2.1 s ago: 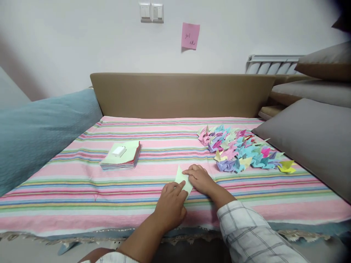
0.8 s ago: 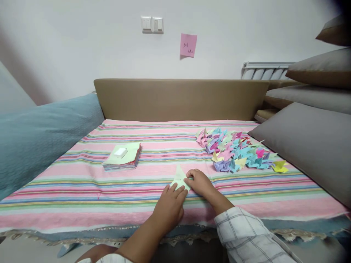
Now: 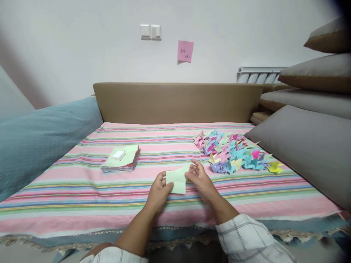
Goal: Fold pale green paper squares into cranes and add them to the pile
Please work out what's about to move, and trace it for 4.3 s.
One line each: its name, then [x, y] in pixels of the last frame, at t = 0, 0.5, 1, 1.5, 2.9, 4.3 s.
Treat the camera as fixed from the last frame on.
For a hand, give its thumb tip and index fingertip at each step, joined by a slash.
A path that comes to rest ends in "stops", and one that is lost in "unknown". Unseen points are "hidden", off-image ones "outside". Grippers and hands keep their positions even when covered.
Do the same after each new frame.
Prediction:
pale green origami paper: [177, 180] [172, 185] [169, 186] [170, 186] [172, 183] [173, 182]
left hand: [175, 181]/[171, 173] [165, 184]/[164, 170] [152, 185]/[159, 183] [161, 187]/[166, 186] [173, 186]/[171, 167] [172, 191]/[173, 171]
right hand: [186, 172]/[191, 160] [184, 180]/[180, 176] [179, 187]/[176, 184] [178, 188]/[175, 184] stops

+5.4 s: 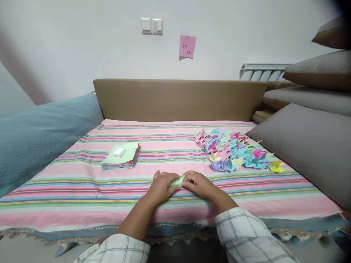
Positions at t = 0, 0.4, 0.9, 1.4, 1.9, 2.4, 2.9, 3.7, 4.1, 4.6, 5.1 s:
pale green origami paper: [177, 182] [176, 183] [176, 182] [173, 183] [171, 183] [170, 184] [168, 183] [168, 183] [167, 185] [169, 185] [172, 186]
left hand: [179, 187]/[181, 178] [173, 184]/[173, 184] [173, 187]/[172, 184] [170, 187]/[169, 186] [165, 185]/[166, 186] [165, 186]/[161, 187] [158, 183]/[156, 181] [165, 181]/[164, 181] [161, 181]/[165, 179] [163, 181]/[168, 182] [171, 185]/[174, 181]
right hand: [183, 184]/[184, 187] [181, 183]/[184, 186] [180, 185]/[183, 186] [177, 185]/[179, 187] [174, 184]/[175, 186] [174, 184]/[176, 186] [174, 185]/[176, 186] [174, 188]/[171, 181] [173, 187]/[170, 181] [175, 186]/[175, 185] [175, 186]/[175, 185]

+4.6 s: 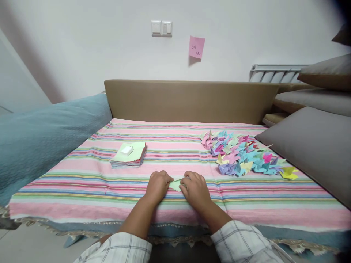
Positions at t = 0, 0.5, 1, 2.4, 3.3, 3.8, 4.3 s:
pale green origami paper: [175, 185] [179, 186] [183, 186] [183, 184] [184, 183] [181, 190] [180, 193]
left hand: [170, 181]/[174, 181] [178, 185]/[180, 181] [179, 186]/[184, 181] [175, 186]/[180, 182] [175, 186]/[181, 179] [178, 183]/[178, 188] [179, 181]/[178, 184]
right hand: [181, 186]/[181, 185] [182, 187]/[181, 186] [189, 184]/[190, 187] [192, 183]/[191, 183] [193, 187]/[194, 186] [187, 182]/[187, 185] [185, 181]/[184, 181]

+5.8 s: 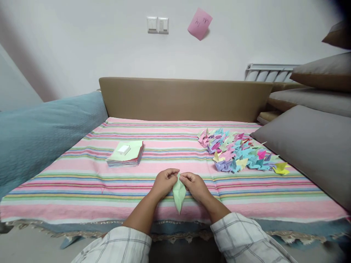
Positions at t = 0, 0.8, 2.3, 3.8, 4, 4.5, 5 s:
left hand: [177, 177]/[180, 171] [181, 173]/[179, 176] [176, 194]/[179, 184] [177, 198]/[178, 186] stops
right hand: [180, 177]/[178, 179] [180, 177]/[179, 180] [182, 187]/[176, 181] stops

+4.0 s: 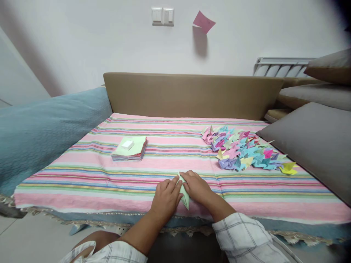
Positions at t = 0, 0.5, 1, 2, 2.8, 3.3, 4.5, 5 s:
right hand: [185, 183]/[179, 173] [186, 183]/[181, 174] [185, 184]/[181, 181] [185, 183]/[181, 181] [185, 183]/[181, 180] [184, 183]/[180, 177] stops

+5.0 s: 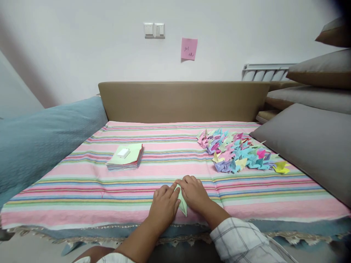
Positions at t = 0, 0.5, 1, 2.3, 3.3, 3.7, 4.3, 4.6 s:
pale green origami paper: [181, 198] [181, 196] [178, 194] [177, 180] [182, 183] [179, 182] [184, 182] [184, 182]
left hand: [178, 200]/[180, 189] [177, 200]/[180, 189] [177, 193]/[171, 181] [172, 182]/[166, 176] [186, 217]/[185, 189] [185, 216]/[185, 189] stops
right hand: [183, 188]/[176, 182] [182, 184]/[178, 175] [178, 182]/[179, 182] [189, 171]/[190, 174] [195, 178]/[195, 181] [185, 194]/[178, 183] [198, 181]/[195, 173] [198, 181]/[194, 179]

